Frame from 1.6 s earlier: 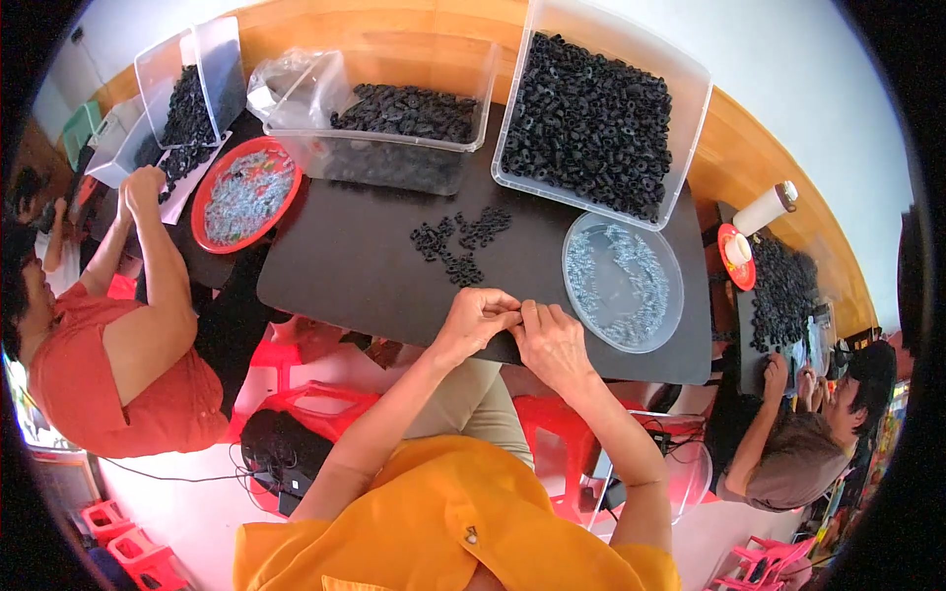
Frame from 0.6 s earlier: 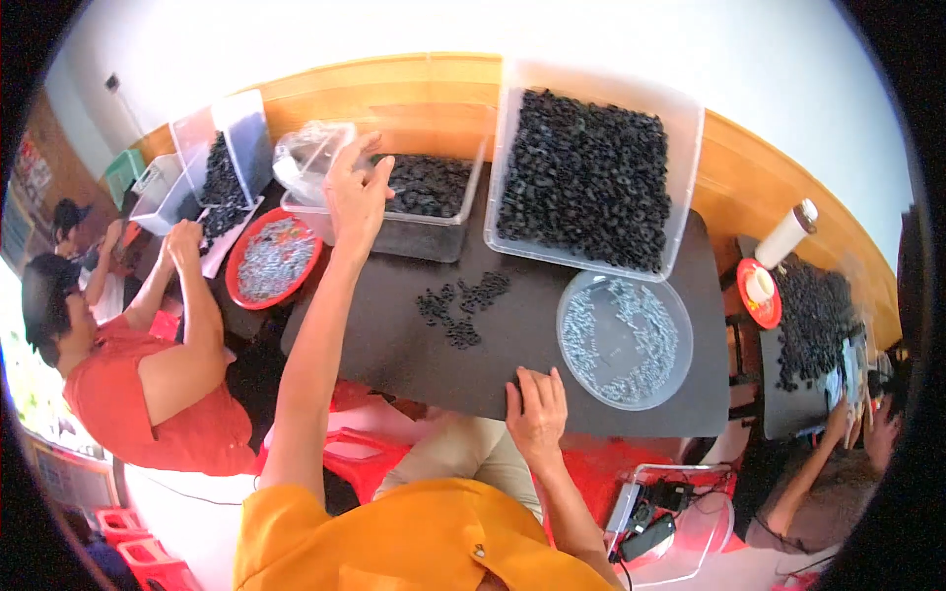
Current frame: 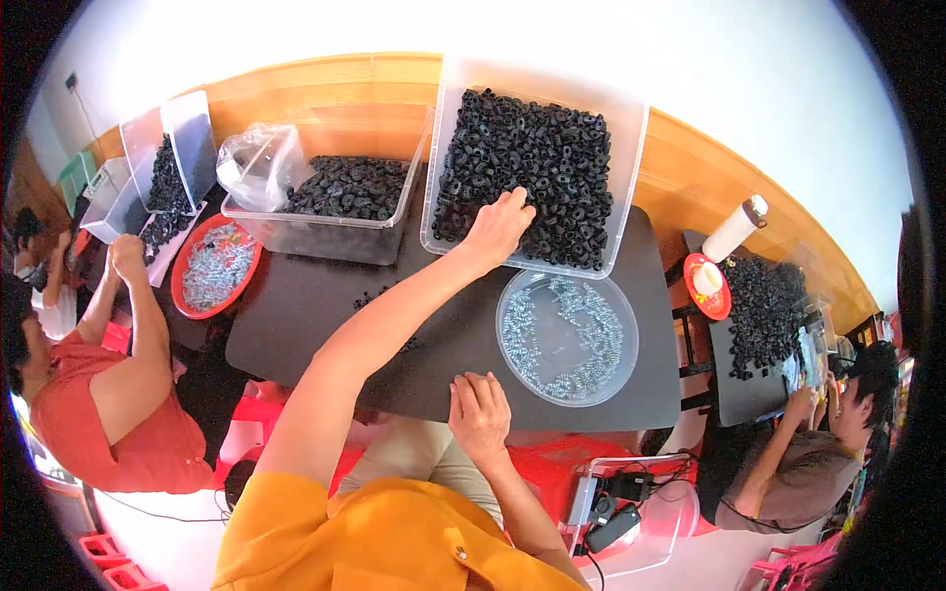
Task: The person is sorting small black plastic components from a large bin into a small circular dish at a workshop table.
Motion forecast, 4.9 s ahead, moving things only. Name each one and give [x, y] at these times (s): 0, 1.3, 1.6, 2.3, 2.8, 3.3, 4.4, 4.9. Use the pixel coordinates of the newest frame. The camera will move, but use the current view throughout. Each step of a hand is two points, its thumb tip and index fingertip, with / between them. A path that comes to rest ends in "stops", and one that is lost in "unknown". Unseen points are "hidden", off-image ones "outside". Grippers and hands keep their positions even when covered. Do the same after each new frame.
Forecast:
black plastic component: hidden [467, 369] [469, 374] [463, 372] [444, 380] stops
small metal spring: hidden [571, 337] [480, 370] hidden hidden hidden hidden hidden
left hand: [516, 223]/[520, 219] [458, 373]/[465, 357] [462, 378]/[469, 366] [462, 377]/[467, 366] [438, 384]/[443, 375] [439, 386]/[444, 377] stops
right hand: [456, 388]/[461, 379] [563, 343]/[561, 333] [487, 366]/[483, 358] [475, 375]/[475, 369] [434, 299]/[440, 297] [436, 313]/[437, 308] [466, 379]/[460, 370] [459, 379]/[456, 374]

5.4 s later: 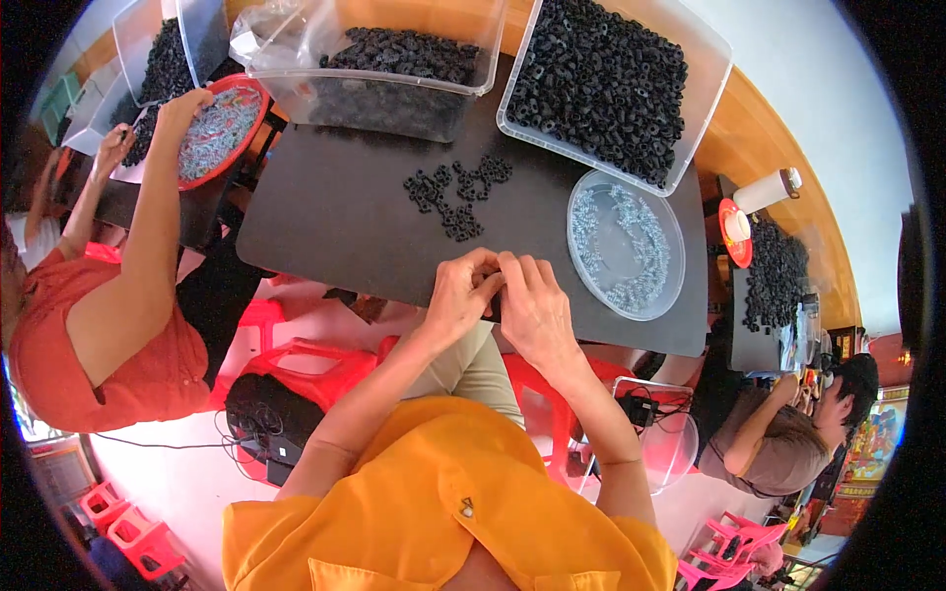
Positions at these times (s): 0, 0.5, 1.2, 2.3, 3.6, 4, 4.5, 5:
left hand: [501, 275]/[503, 268] [497, 275]/[498, 270] [496, 262]/[498, 257] [497, 267]/[503, 270] outside/[648, 586] outside outside [516, 589]/[592, 565]
right hand: [515, 288]/[506, 261] [503, 291]/[497, 265] [500, 276]/[500, 250] [505, 275]/[516, 259] [518, 290]/[527, 277] stops

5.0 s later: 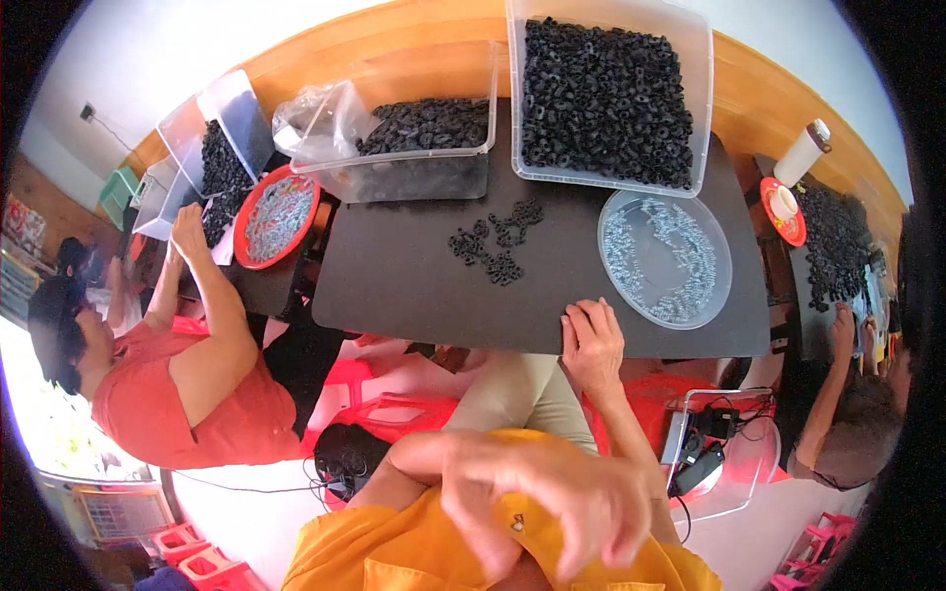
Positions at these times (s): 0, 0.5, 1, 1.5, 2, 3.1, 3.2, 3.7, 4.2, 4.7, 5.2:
left hand: [493, 570]/[568, 560] [595, 152]/[605, 138] [592, 209]/[597, 199] [567, 305]/[569, 293] [572, 309]/[573, 295] [570, 312]/[574, 300] [572, 315]/[574, 303] [576, 317]/[576, 305] [563, 311]/[563, 300] [548, 313]/[549, 303] [547, 306]/[547, 299]
right hand: [570, 321]/[574, 310] [564, 326]/[569, 316] [594, 332]/[599, 323] [665, 246]/[661, 239] [685, 237]/[683, 234] [608, 305]/[608, 291] [594, 305]/[591, 294] [589, 313]/[592, 306] [564, 259]/[559, 250] [529, 248]/[528, 240] [572, 284]/[566, 277]

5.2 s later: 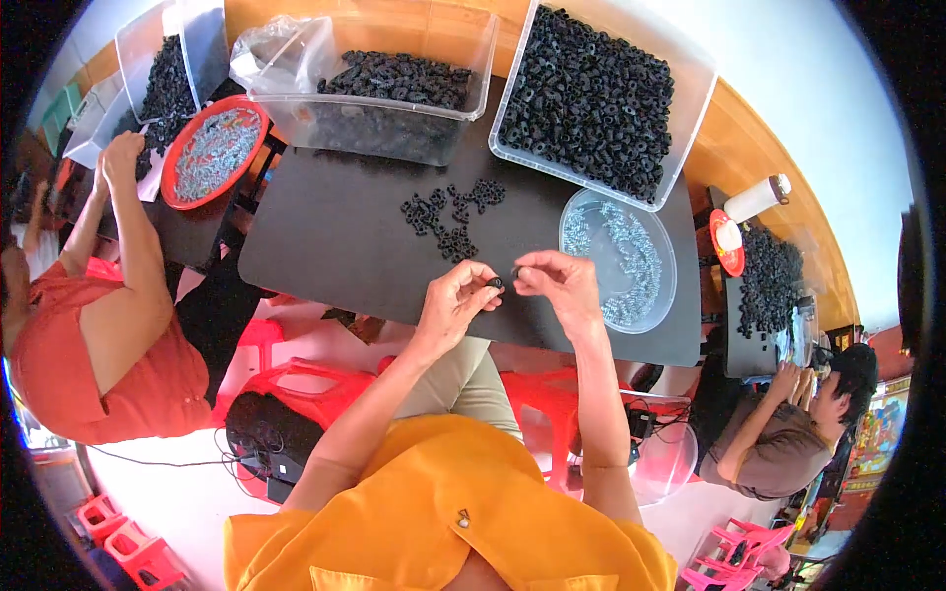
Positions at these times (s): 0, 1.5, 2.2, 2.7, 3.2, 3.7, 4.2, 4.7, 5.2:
black plastic component: [497, 282] [500, 294] [496, 278] [492, 255] hidden hidden hidden hidden hidden
left hand: [494, 288]/[494, 281] [497, 301]/[498, 292] [494, 282]/[492, 273] [483, 257]/[482, 250] [427, 117]/[422, 97] [503, 195]/[503, 189] [582, 186]/[577, 169] [567, 176]/[566, 164] [521, 282]/[526, 273]
right hand: [525, 270]/[518, 261] [517, 294]/[518, 289] [501, 290]/[503, 267] [499, 291]/[521, 258] [503, 304]/[514, 288] [503, 305]/[509, 295] [501, 305]/[505, 296] [550, 308]/[554, 304] [619, 270]/[626, 263]

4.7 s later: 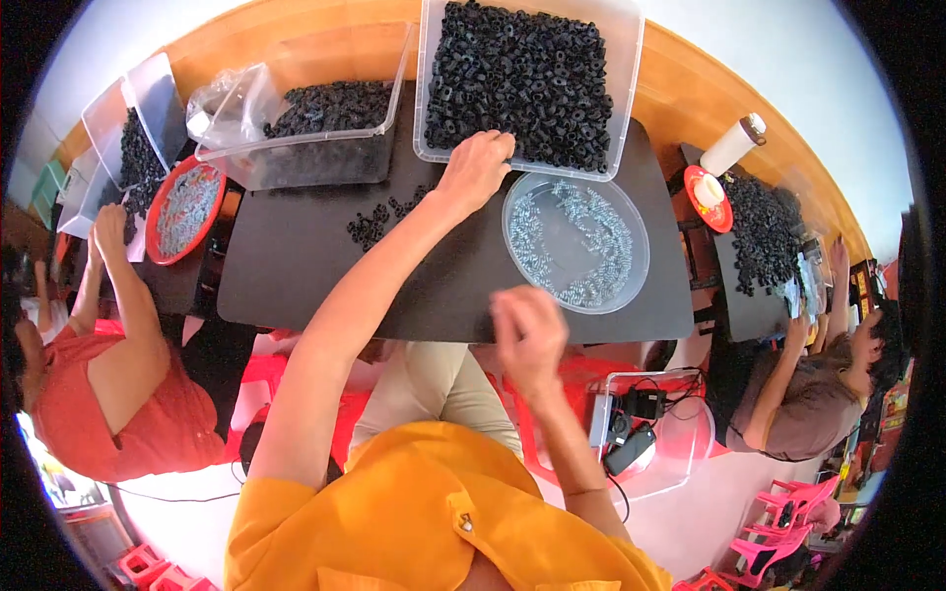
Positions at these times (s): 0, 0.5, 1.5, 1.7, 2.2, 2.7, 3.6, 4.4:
black plastic component: hidden [475, 279] [476, 298] [479, 300] [473, 295] [470, 304] [467, 292] [478, 297]
left hand: [508, 164]/[503, 153] [470, 280]/[475, 270] [470, 301]/[474, 288] [473, 304]/[478, 293] [468, 298]/[471, 288] [463, 310]/[465, 300] [461, 298]/[463, 286] [473, 301]/[478, 290]
right hand: [505, 301]/[508, 296] [588, 250]/[594, 241] [491, 294]/[486, 287] [490, 299]/[490, 291] [486, 271]/[483, 263] [434, 215]/[440, 208] [487, 282]/[484, 274] [497, 296]/[493, 287]

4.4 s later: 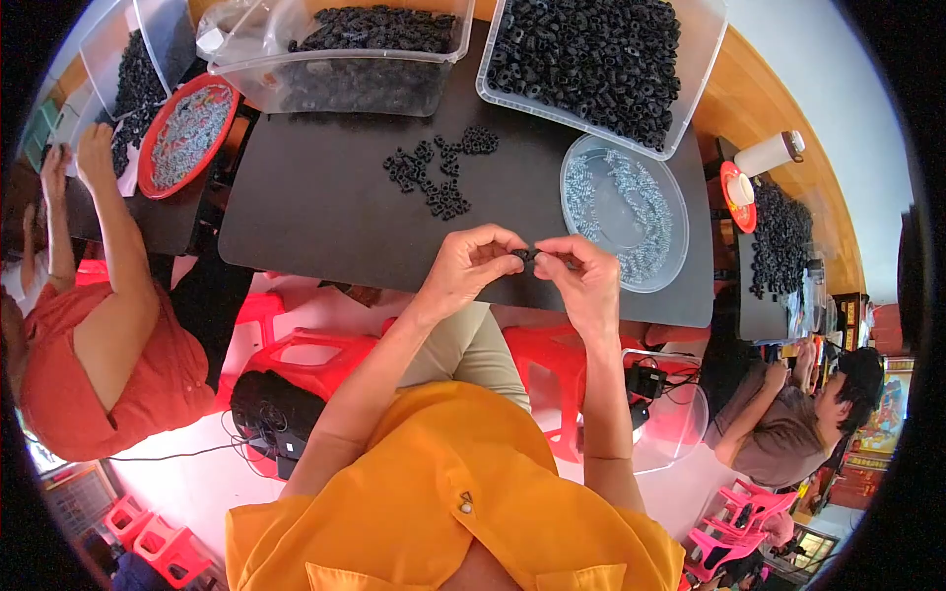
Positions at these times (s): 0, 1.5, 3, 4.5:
left hand: [516, 260]/[522, 248] [517, 256]/[518, 250] [512, 246]/[513, 239] [315, 32]/[301, 11]
right hand: [543, 258]/[539, 247] [527, 270]/[517, 252] [519, 255]/[528, 230] [502, 268]/[522, 241]

